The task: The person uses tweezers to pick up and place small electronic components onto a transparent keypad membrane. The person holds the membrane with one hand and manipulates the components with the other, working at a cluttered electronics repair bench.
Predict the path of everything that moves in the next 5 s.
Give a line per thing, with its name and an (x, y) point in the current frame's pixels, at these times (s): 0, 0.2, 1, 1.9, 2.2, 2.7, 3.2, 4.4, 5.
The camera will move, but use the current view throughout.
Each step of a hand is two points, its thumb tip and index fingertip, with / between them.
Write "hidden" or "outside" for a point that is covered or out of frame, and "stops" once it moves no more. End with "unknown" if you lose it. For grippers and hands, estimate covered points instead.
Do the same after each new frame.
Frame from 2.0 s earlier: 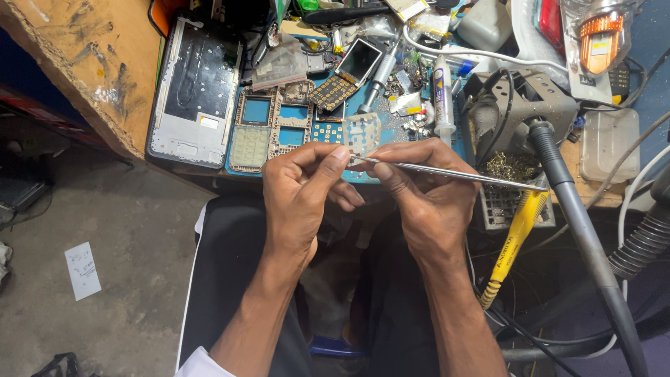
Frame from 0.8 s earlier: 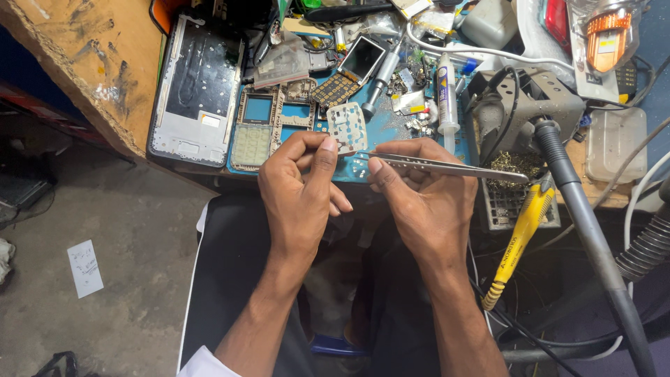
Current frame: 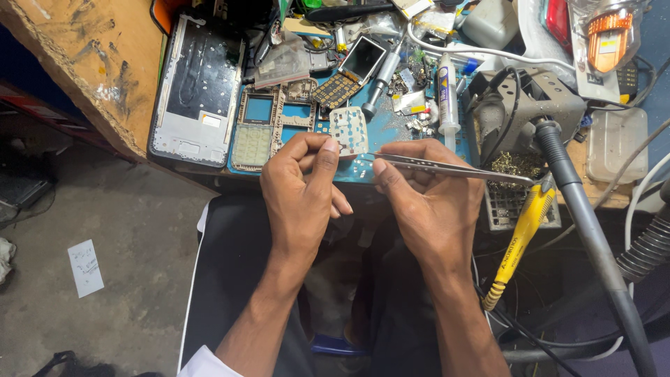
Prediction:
metal tweezers: (446, 170) (479, 175) (464, 171) (453, 172) (451, 170) stops
translucent keypad membrane: (349, 131) (349, 125) (368, 140) (367, 141) (368, 142) (367, 143) (364, 144) stops
left hand: (333, 139)/(341, 152) (333, 138)/(343, 145) (358, 157)/(362, 155) (355, 152)/(353, 146) (356, 151)/(354, 144) (354, 150)/(354, 145) stops
right hand: (378, 160)/(384, 149) (398, 147)/(409, 136) (388, 157)/(398, 143) (381, 157)/(387, 144) (379, 157)/(385, 145) (379, 156)/(383, 144) (377, 160)/(381, 149) stops

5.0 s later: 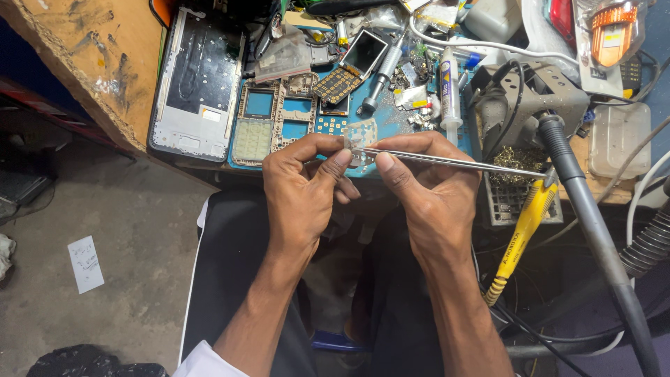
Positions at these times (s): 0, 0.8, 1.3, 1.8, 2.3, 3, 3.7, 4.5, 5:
translucent keypad membrane: (360, 143) (359, 141) (366, 140) (365, 140) (364, 137) (366, 139) (362, 142) (328, 123) (338, 129)
left hand: (354, 152)/(351, 146) (355, 152)/(352, 150) (354, 150)/(364, 148) (352, 152)/(363, 150) (354, 151)/(358, 145) (356, 151)/(362, 147) (347, 152)/(361, 158) (312, 129)/(323, 139) (323, 133)/(332, 146)
right hand: (380, 160)/(384, 148) (377, 158)/(383, 147) (392, 155)/(398, 143) (394, 156)/(400, 145) (387, 158)/(397, 144) (385, 158)/(395, 146) (385, 162)/(396, 151) (371, 146)/(378, 141) (368, 145)/(377, 139)

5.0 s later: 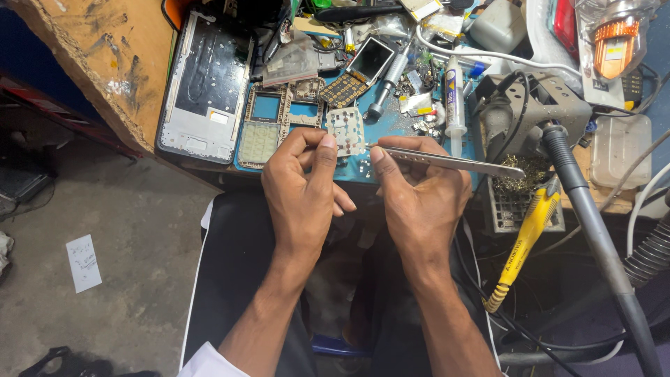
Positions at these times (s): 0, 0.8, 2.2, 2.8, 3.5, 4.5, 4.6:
metal tweezers: (445, 161) (473, 173) (450, 176) (449, 178) (477, 181) (463, 182) (471, 183)
translucent keypad membrane: (345, 132) (372, 137) (357, 125) (361, 125) (367, 133) (354, 143) (339, 135)
left hand: (331, 135)/(338, 148) (354, 147)/(363, 150) (348, 146)/(355, 155) (347, 147)/(355, 154) (354, 151)/(358, 156) (347, 146)/(351, 161) (332, 139)/(338, 153)
right hand: (375, 149)/(383, 143) (399, 144)/(409, 137) (383, 159)/(392, 150) (379, 163)/(386, 151) (412, 150)/(425, 140) (396, 154)/(407, 141) (404, 151)/(418, 138)

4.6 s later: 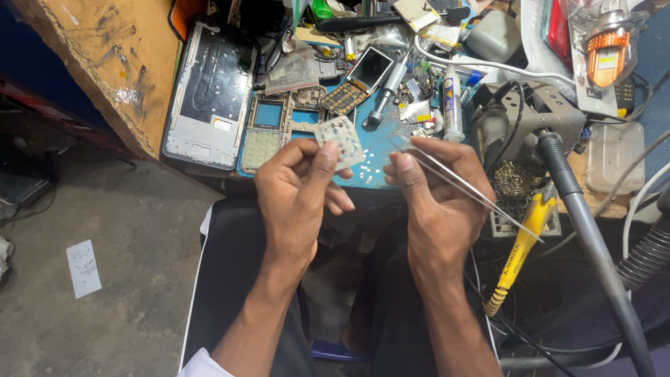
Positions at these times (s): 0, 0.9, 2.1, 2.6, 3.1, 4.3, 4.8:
metal tweezers: (467, 188) (469, 186) (451, 185) (440, 186) (432, 183) (431, 180) (465, 178)
left hand: (333, 146)/(338, 159) (318, 140)/(328, 163) (322, 142)/(332, 165) (323, 141)/(333, 166) (322, 142)/(332, 164) (323, 142)/(333, 166) (341, 154)/(338, 169)
right hand: (403, 158)/(416, 145) (404, 157)/(413, 148) (389, 170)/(399, 154) (379, 172)/(391, 156) (372, 171)/(381, 159) (373, 166)/(383, 160) (410, 161)/(413, 153)

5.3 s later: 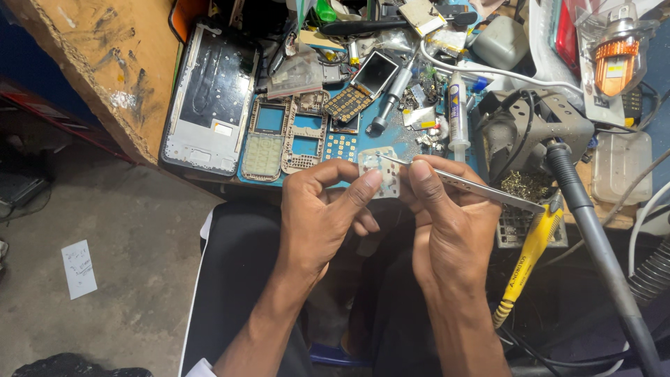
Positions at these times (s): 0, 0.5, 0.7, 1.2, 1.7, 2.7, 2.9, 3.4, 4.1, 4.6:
translucent keypad membrane: (379, 173) (384, 175) (380, 177) (372, 182) (367, 185) (369, 184) (368, 185) (366, 187) stops
left hand: (377, 177)/(377, 185) (346, 156)/(369, 156) (371, 170)/(378, 163) (364, 168)/(373, 162) (363, 169)/(369, 166) (364, 172)/(371, 168) (365, 171)/(370, 169) (363, 170)/(368, 173) (366, 173)/(373, 173) (369, 175)/(372, 174)
right hand: (420, 172)/(422, 159) (422, 170)/(422, 160) (416, 171)/(418, 161) (415, 170)/(417, 162) (407, 173)/(411, 166) (406, 173)/(412, 162) (406, 172)/(412, 162) (403, 178)/(410, 166) (410, 174)/(414, 164) (408, 174)/(413, 165)

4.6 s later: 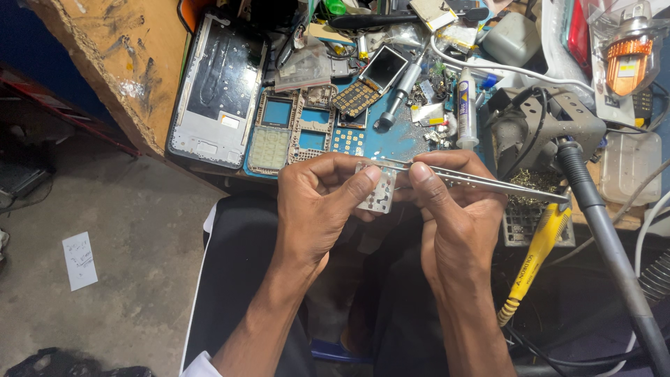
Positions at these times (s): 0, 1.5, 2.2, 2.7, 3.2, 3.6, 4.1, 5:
metal tweezers: (471, 180) (452, 221) (453, 221) (447, 222) (443, 223) (445, 225) stops
translucent keypad membrane: (375, 187) (371, 194) stops
left hand: (376, 171)/(379, 170) (374, 173)/(382, 175) (374, 176)/(379, 179) (376, 176)/(379, 178) (376, 185)/(379, 182) (374, 186)/(379, 183) (376, 181)/(385, 179) (377, 179)/(385, 180)
right hand: (416, 171)/(421, 162) (390, 178)/(393, 171) (385, 186)/(386, 179) (386, 188)/(388, 177) (385, 186)/(389, 175) (386, 190)/(389, 179) (385, 181)/(386, 169) (389, 184)/(387, 173)

